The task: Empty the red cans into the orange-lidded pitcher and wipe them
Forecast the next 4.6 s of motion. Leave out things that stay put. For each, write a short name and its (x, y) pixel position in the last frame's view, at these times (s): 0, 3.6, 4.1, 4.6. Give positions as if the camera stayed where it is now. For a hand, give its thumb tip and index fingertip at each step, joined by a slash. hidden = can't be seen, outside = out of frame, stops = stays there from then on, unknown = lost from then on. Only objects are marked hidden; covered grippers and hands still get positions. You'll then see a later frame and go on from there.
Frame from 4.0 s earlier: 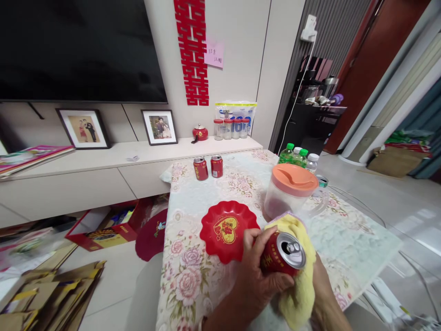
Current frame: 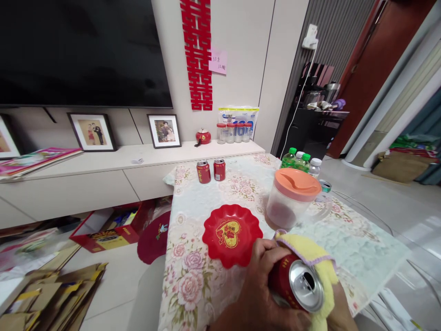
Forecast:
red drink can: (296, 282) (270, 263) (266, 253) (289, 261)
yellow cloth: (316, 271) (296, 292) (293, 284) (316, 276)
left hand: (323, 330)/(292, 256) (294, 301)/(266, 240) (286, 273)/(259, 232) (280, 269)/(279, 239)
right hand: (301, 263)/(299, 260) (285, 251)/(275, 244) (282, 269)/(285, 244) (296, 256)/(298, 235)

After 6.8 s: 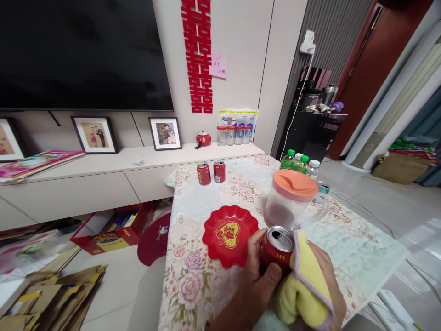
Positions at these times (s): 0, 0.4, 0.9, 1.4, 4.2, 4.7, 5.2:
red drink can: (276, 251) (274, 253) (271, 252) (283, 264) (275, 260) (263, 251) (270, 253)
yellow cloth: (305, 285) (304, 276) (296, 277) (319, 288) (298, 283) (277, 308) (289, 312)
left hand: (280, 266)/(271, 231) (291, 275)/(271, 232) (292, 272)/(271, 233) (300, 301)/(288, 242) (295, 287)/(276, 244) (283, 270)/(258, 233) (287, 269)/(267, 236)
right hand: (296, 270)/(299, 245) (298, 266)/(295, 238) (303, 266)/(289, 246) (319, 279)/(303, 255) (282, 255)/(282, 247) (279, 253)/(273, 238) (290, 260)/(283, 234)

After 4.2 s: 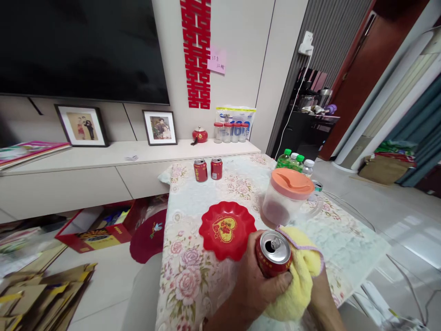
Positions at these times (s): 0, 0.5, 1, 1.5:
red drink can: (272, 255) (261, 247) (267, 249) (276, 254)
yellow cloth: (297, 276) (273, 300) (287, 303) (287, 303)
left hand: (291, 279)/(274, 240) (280, 264)/(256, 229) (283, 263)/(263, 232) (280, 266)/(261, 235)
right hand: (279, 250)/(279, 242) (274, 248)/(269, 234) (286, 255)/(279, 231) (268, 268)/(284, 225)

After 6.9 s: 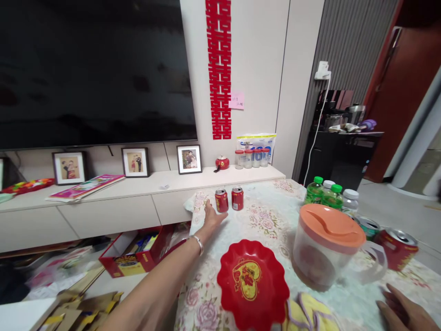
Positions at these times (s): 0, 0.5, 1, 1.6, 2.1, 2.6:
red drink can: (221, 200) (223, 200) (225, 200) (236, 247) (242, 262) (244, 263)

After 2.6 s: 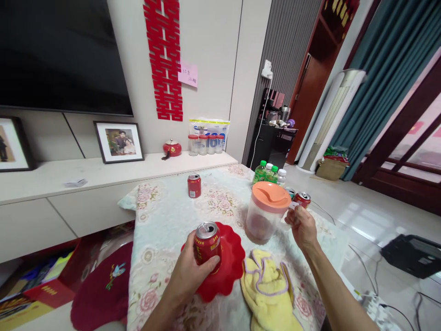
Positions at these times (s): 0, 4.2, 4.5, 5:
red drink can: (207, 247) (220, 242) stops
clear pitcher with orange lid: (267, 212) hidden (244, 219) (244, 219)
left hand: (216, 252)/(206, 235) (222, 259)/(213, 236) stops

